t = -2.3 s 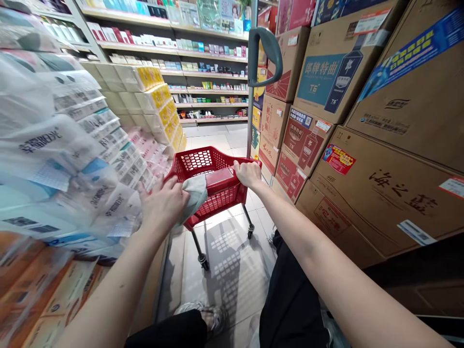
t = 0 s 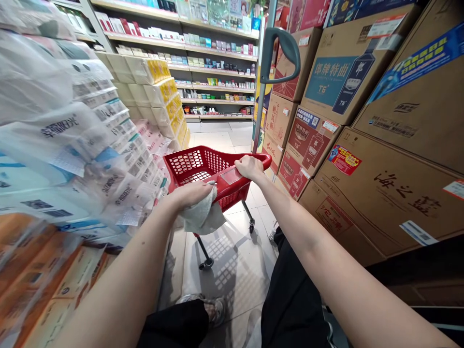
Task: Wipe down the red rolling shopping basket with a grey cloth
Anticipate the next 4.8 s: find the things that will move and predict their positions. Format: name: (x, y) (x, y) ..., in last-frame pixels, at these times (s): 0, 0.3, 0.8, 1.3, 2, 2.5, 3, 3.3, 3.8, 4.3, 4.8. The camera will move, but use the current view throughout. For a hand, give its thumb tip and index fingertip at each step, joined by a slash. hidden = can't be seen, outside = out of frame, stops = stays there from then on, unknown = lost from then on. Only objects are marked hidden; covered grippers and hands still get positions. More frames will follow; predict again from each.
grey cloth: (202, 211) (216, 195) (216, 212) (215, 209) (202, 205) (227, 211) (217, 199) (212, 193) (212, 192) (235, 196) (214, 206)
left hand: (213, 183)/(209, 194) (223, 196)/(216, 199) (224, 192)/(217, 205) (216, 212)/(218, 204) (197, 200)/(203, 202) (229, 213)/(223, 201) unknown
right hand: (239, 161)/(241, 167) (244, 160)/(246, 168) (247, 160)/(249, 168) (248, 160)/(250, 168) (249, 161)/(251, 168) (249, 161)/(250, 169) (246, 161)/(248, 168) (246, 160)/(247, 168) (248, 160)/(249, 168) stops

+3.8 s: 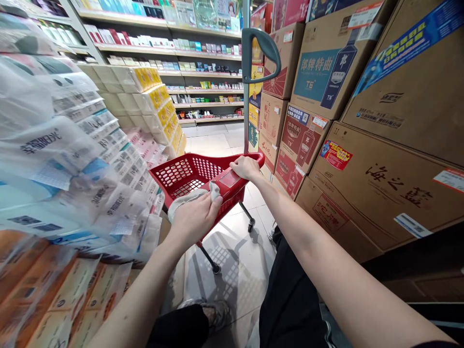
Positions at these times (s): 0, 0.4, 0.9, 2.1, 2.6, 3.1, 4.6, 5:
grey cloth: (192, 200) (220, 202) (198, 213) (197, 206) (197, 199) (190, 209) (198, 205) (199, 203)
left hand: (221, 199)/(219, 205) (234, 200)/(221, 202) (223, 200)/(219, 194) (196, 211)/(207, 204) (192, 192)/(193, 208) (200, 223)/(206, 205) (219, 199)/(219, 198) (230, 194)/(214, 197)

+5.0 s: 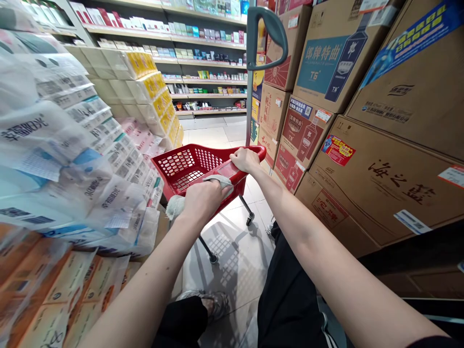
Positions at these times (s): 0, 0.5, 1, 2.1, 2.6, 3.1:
red rolling shopping basket: (204, 178) (199, 181) (195, 192) (197, 182) (192, 182) (189, 190)
grey cloth: (197, 196) (212, 207) (176, 167) (236, 158) (235, 156) (228, 178)
left hand: (230, 188)/(213, 191) (218, 182)/(209, 199) (203, 177)/(203, 174) (239, 171)/(242, 161) (240, 167)/(241, 156) (230, 192)/(230, 179)
right hand: (233, 155)/(236, 164) (236, 157)/(239, 166) (238, 158)/(241, 167) (242, 149)/(246, 158) (242, 148)/(246, 156) (242, 152)/(246, 157)

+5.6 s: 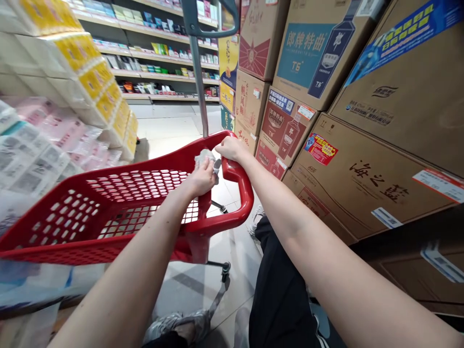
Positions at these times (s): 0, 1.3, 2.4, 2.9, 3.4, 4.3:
red rolling shopping basket: (149, 205) (156, 195) (152, 207) (154, 196) (148, 198) (150, 215)
grey cloth: (207, 161) (206, 150) (207, 178) (204, 154) (206, 160) (210, 173)
left hand: (216, 173)/(212, 160) (215, 158)/(210, 148) (218, 190)/(214, 175) (216, 164)/(211, 152) unknown
right hand: (218, 147)/(222, 150) (218, 145)/(221, 148) (223, 150)/(226, 145) (217, 146)/(223, 143) (213, 144)/(219, 142) (225, 154)/(228, 149)

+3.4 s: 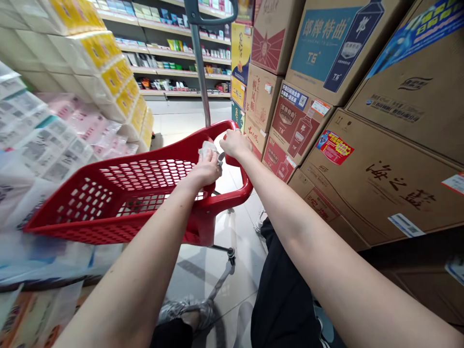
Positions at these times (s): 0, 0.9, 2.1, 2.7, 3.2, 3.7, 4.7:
red rolling shopping basket: (158, 191) (159, 208) (158, 213) (167, 203) (169, 202) (167, 198) (173, 194)
grey cloth: (214, 156) (217, 169) (216, 210) (164, 231) (216, 227) (200, 223) (178, 220)
right hand: (222, 139)/(227, 137) (233, 150)/(236, 145) (232, 150)/(232, 145) (232, 148)/(240, 145) (237, 148)/(242, 145) (233, 146)/(240, 144) (220, 165)/(221, 166)

